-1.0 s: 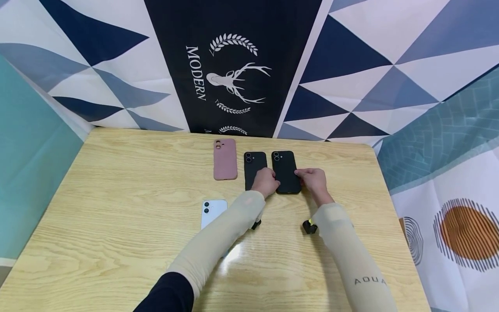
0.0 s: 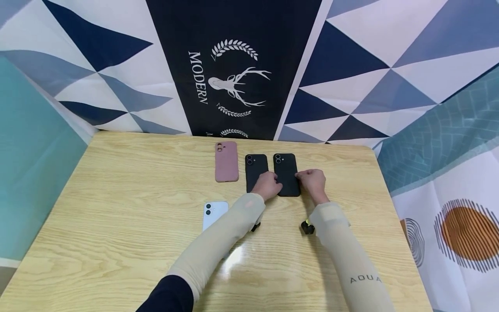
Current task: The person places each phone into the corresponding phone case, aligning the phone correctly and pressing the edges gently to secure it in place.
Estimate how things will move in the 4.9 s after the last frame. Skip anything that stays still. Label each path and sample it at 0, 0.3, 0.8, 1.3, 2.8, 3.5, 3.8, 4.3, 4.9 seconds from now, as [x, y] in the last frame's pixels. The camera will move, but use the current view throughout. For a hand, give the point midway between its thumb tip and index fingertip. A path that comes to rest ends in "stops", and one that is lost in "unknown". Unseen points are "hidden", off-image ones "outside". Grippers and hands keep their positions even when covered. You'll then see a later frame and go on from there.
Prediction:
pale blue smartphone: [213, 215] [213, 215] [213, 215] [213, 215] [213, 215] [213, 215] [213, 215] [216, 231] [216, 231]
left hand: [287, 180] [288, 181] [277, 183] [260, 180] [229, 164] [225, 169] [223, 170] [220, 166] [216, 165]
right hand: [306, 175] [305, 176] [305, 181] [290, 186] [239, 207] [237, 206] [235, 207] [231, 210] [231, 214]

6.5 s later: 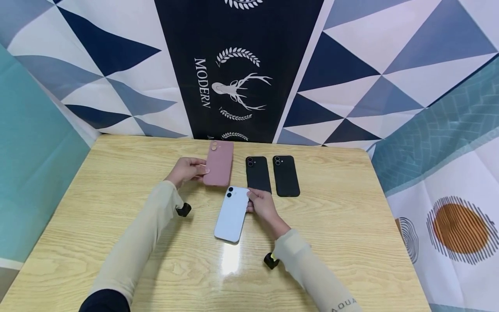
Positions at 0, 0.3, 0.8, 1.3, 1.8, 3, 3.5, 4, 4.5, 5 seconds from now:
pink phone case: [218, 164] [224, 169] [234, 186] [237, 193] [240, 194] [237, 193] [237, 194] [239, 195] [244, 196] [250, 194]
pale blue smartphone: [232, 214] [236, 209] [244, 209] [250, 208] [251, 208] hidden hidden hidden hidden hidden
left hand: [217, 167] [221, 172] [229, 188] [232, 193] [235, 195] [233, 195] [233, 198] [237, 203] [241, 205] [249, 206]
right hand: [256, 191] [260, 185] [264, 177] [268, 174] [269, 173] [266, 174] [264, 174] [263, 174] [263, 172] [265, 168]

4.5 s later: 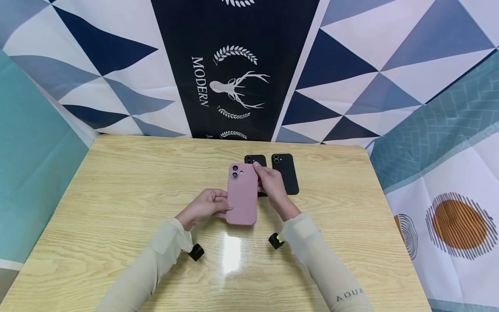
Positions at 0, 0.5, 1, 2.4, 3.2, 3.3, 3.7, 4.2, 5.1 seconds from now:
pink phone case: [242, 194] [249, 192] [243, 185] [244, 191] [237, 181] [237, 178] [237, 176] [235, 182] [229, 169]
left hand: [240, 204] [248, 204] [246, 198] [229, 179] [221, 173] [221, 172] [220, 170] [219, 170] [241, 191]
right hand: [262, 170] [263, 166] [258, 176] [257, 188] [258, 191] [255, 197] [255, 200] [263, 186] [257, 183]

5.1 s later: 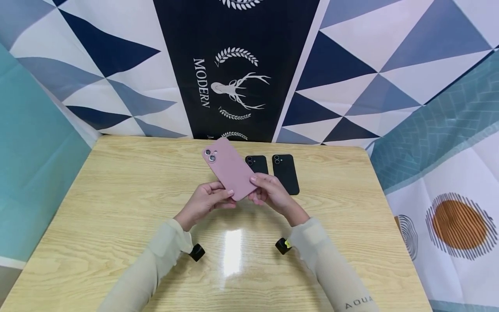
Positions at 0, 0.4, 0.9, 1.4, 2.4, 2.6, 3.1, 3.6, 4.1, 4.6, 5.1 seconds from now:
pink phone case: [230, 169] [232, 168] [236, 172] [235, 181] [241, 166] [243, 170] [245, 170] stops
left hand: [242, 191] [239, 184] [237, 184] [229, 185] [231, 181] stops
right hand: [257, 182] [256, 185] [257, 184] [265, 170] [270, 172] [271, 179] [279, 187] [280, 186] [284, 187] [285, 186] [274, 183]

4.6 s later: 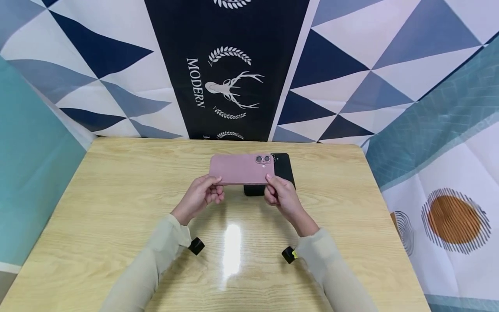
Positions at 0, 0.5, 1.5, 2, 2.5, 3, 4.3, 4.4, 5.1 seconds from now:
pink phone case: [242, 169] [242, 167] [249, 170] [251, 169] [251, 170] [250, 177] [239, 173] [238, 177] [228, 172]
left hand: [231, 181] [230, 180] [236, 185] [233, 186] [235, 186] [239, 187] [236, 183] [231, 176] [224, 173]
right hand: [280, 184] [269, 182] [253, 185] [255, 182] [258, 182] [257, 187] [262, 171] [259, 173] [250, 168]

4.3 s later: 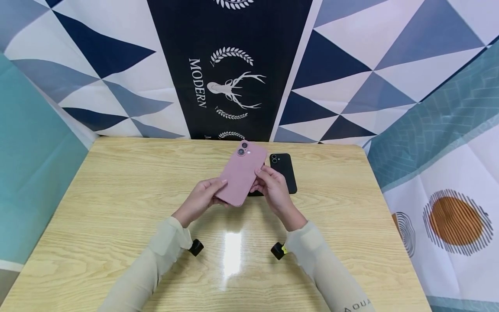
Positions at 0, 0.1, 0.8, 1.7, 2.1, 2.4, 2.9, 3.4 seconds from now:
pink phone case: [241, 173] [239, 177] [230, 172] [226, 174] stops
left hand: [238, 183] [232, 176] [226, 174] [223, 174] stops
right hand: [263, 172] [261, 173] [252, 168] [245, 174] [245, 174] [244, 174] stops

